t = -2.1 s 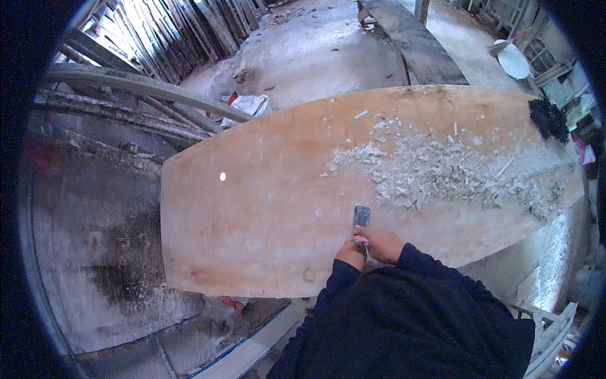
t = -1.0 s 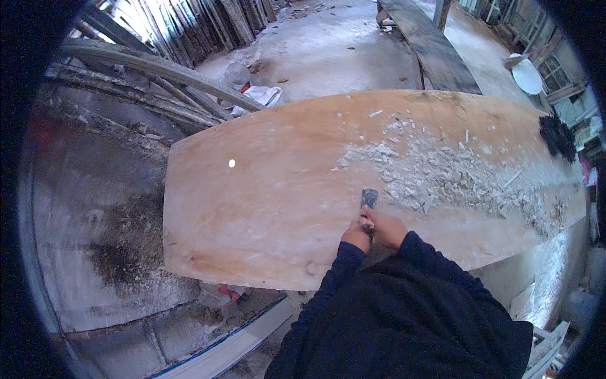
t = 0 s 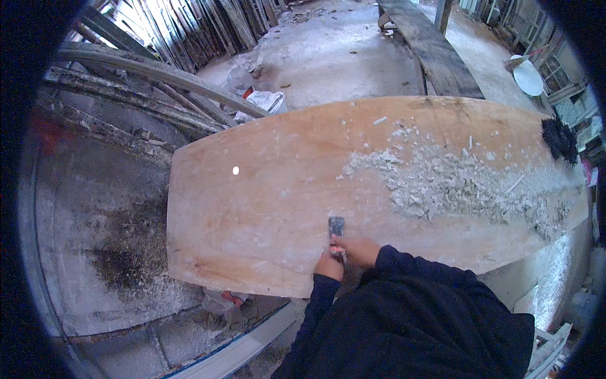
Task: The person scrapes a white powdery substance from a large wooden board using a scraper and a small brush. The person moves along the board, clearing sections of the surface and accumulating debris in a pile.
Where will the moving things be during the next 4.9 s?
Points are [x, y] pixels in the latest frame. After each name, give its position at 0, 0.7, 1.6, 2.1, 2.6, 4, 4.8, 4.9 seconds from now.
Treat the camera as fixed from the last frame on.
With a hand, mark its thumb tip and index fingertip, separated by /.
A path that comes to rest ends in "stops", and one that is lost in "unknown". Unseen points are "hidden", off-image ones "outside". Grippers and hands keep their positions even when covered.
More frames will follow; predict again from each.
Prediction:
metal putty scraper: [336, 231] [298, 218] [309, 237] [310, 231] [319, 229] [352, 225] [361, 245] [366, 244]
small paint brush: [343, 258] [354, 207] [456, 205] [317, 196] [450, 179] [433, 199] [451, 217] [463, 217]
left hand: [337, 253]/[335, 254] [305, 239]/[293, 228] [314, 256]/[300, 244] [314, 251]/[303, 240] [321, 248]/[311, 235] [351, 243]/[343, 225] [359, 265]/[350, 249] [364, 264]/[354, 248]
right hand: [345, 255]/[335, 244] [341, 188]/[340, 193] [456, 196]/[457, 200] [318, 196]/[324, 192] [451, 172]/[454, 174] [435, 198]/[438, 200] [451, 215]/[454, 216] [463, 213]/[466, 216]

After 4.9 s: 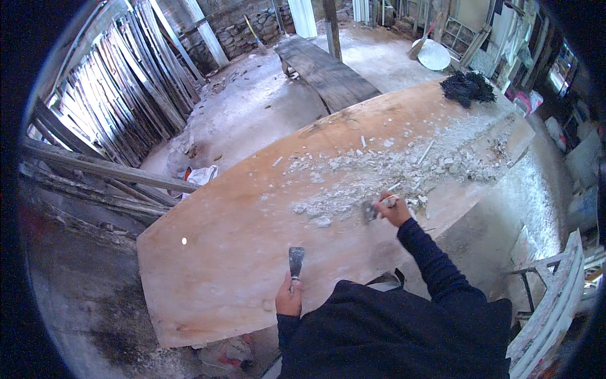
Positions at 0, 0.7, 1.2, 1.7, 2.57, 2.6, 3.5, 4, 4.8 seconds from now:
metal putty scraper: [295, 265] [357, 246] [366, 243] [351, 256] [335, 268] [332, 272] [313, 266] [313, 265] [301, 260]
small paint brush: [378, 208] [425, 208] [400, 211] [411, 179] [404, 145] [387, 150] [407, 149] [260, 190] [397, 141]
left hand: [300, 283]/[288, 273] [357, 265]/[348, 252] [368, 259]/[358, 249] [355, 271]/[344, 264] [341, 286]/[327, 278] [340, 287]/[326, 279] [321, 281]/[309, 276] [322, 279]/[308, 275] [311, 274]/[299, 271]
right hand: [376, 205]/[381, 205] [424, 206]/[428, 206] [399, 209]/[402, 210] [412, 180]/[415, 179] [399, 146]/[400, 145] [387, 149]/[387, 149] [409, 144]/[410, 141] [263, 192]/[264, 185] [395, 134]/[397, 138]

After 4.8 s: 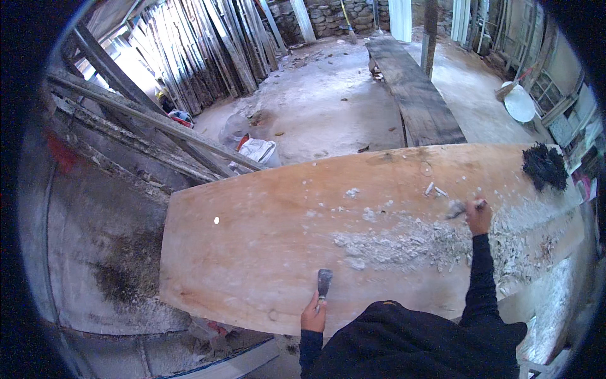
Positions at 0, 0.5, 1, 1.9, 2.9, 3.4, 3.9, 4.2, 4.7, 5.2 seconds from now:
metal putty scraper: [323, 285] [327, 286] [339, 280] [338, 283] [348, 271] [339, 282] [356, 293] [358, 297] [368, 301] [379, 306]
small paint brush: [463, 208] [369, 192] [449, 204] [487, 205] [504, 204] [448, 198] [410, 251] [453, 245] [457, 230] [514, 228]
left hand: [325, 303]/[317, 293] [329, 304]/[320, 294] [339, 299]/[330, 284] [337, 302]/[329, 290] [345, 291]/[337, 278] [339, 302]/[331, 290] [355, 312]/[347, 298] [356, 316]/[348, 303] [365, 319]/[358, 305] [377, 323]/[369, 309]
right hand: [465, 201]/[465, 205] [371, 188]/[374, 189] [450, 204]/[451, 205] [488, 197]/[492, 201] [507, 198]/[509, 200] [453, 192]/[455, 192] [413, 255]/[415, 251] [457, 243]/[459, 242] [460, 232]/[463, 229] [514, 228]/[516, 226]

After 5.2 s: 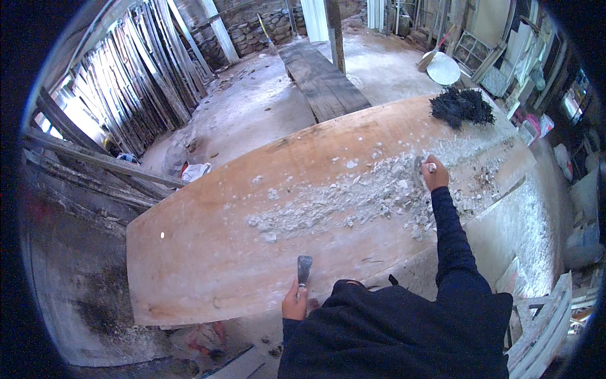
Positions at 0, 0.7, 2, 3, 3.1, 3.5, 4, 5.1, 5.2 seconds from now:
metal putty scraper: [303, 273] [327, 263] [312, 267] [322, 264] [321, 263] [320, 267] [315, 272] [283, 274] [279, 273]
small paint brush: [423, 165] [463, 174] [423, 224] [393, 257] [410, 236] [379, 253] [388, 256] [376, 235] [358, 247]
left hand: [305, 289]/[296, 278] [327, 280]/[319, 269] [314, 284]/[305, 274] [322, 281]/[314, 271] [321, 281]/[313, 272] [320, 284]/[311, 275] [316, 289]/[306, 278] [289, 290]/[278, 280] [286, 288]/[275, 278]
right hand: [423, 165]/[426, 163] [461, 177]/[462, 171] [425, 220]/[427, 219] [399, 259]/[400, 256] [415, 239]/[416, 235] [385, 256]/[386, 252] [394, 254]/[396, 250] [386, 231]/[382, 222] [364, 248]/[355, 237]

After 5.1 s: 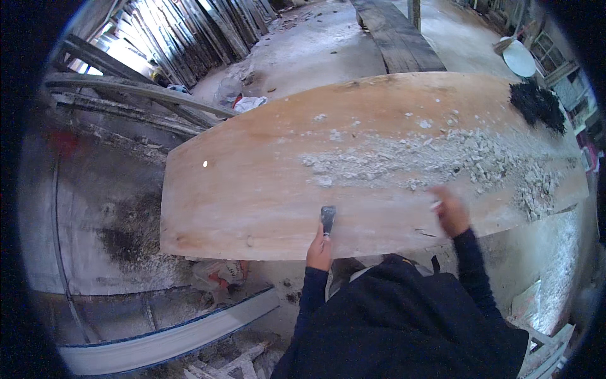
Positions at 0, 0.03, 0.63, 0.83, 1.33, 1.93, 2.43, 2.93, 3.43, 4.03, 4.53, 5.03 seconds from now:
metal putty scraper: [327, 222] [323, 219] [320, 191] [321, 194] [318, 187] [317, 177] [307, 191] [308, 190] [317, 159] [327, 176] [335, 192] [338, 192]
small paint brush: [436, 205] [414, 212] [317, 224] [313, 223] [307, 217] [309, 206] [297, 222] [301, 216] [314, 179] [317, 200] [326, 219] [328, 220]
left hand: [329, 240]/[320, 226] [327, 237]/[318, 224] [330, 210]/[322, 194] [329, 211]/[323, 193] [324, 203]/[320, 194] [324, 192]/[321, 186] [311, 210]/[309, 200] [310, 209]/[309, 196] [318, 167]/[318, 169] [327, 198]/[329, 181] [335, 213]/[336, 202] [337, 210]/[337, 200]
right hand: [447, 204]/[445, 193] [420, 214]/[414, 200] [312, 222]/[318, 197] [309, 220]/[317, 197] [308, 213]/[308, 190] [308, 202]/[316, 182] [297, 215]/[300, 197] [305, 213]/[302, 190] [312, 181]/[314, 161] [321, 203]/[319, 180] [323, 214]/[329, 196] [324, 215]/[332, 195]

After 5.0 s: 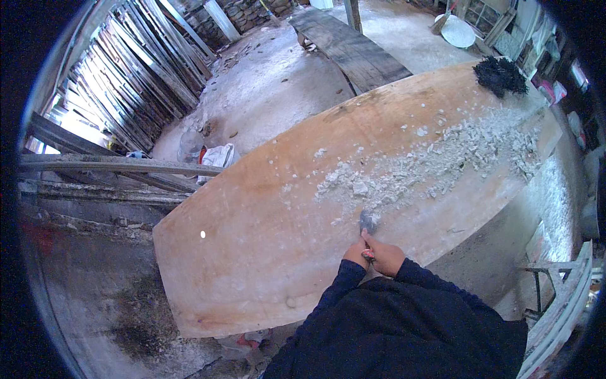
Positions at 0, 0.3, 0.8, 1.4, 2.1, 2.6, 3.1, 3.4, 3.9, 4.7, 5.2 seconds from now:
metal putty scraper: [366, 225] [363, 197] [351, 209] [349, 201] [349, 193] [316, 259] [326, 249] [328, 252] [331, 250] [333, 241] [336, 257]
small paint brush: [368, 256] [364, 216] [352, 235] [352, 220] [353, 209] [326, 213] [426, 154] [378, 185] [413, 169] [417, 202] [374, 241]
left hand: [370, 242]/[364, 232] [367, 210]/[362, 202] [355, 227]/[350, 216] [355, 215]/[350, 209] [351, 202]/[348, 195] [317, 272]/[305, 262] [326, 268]/[316, 257] [329, 268]/[320, 260] [330, 270]/[323, 258] [332, 259]/[329, 245] [335, 276]/[334, 261]
right hand: [364, 252]/[363, 230] [359, 217]/[359, 198] [352, 234]/[349, 214] [349, 219]/[348, 205] [353, 202]/[352, 192] [329, 207]/[332, 209] [424, 142]/[429, 148] [384, 186]/[386, 187] [409, 167]/[416, 169] [419, 200]/[424, 203] [375, 239]/[381, 237]

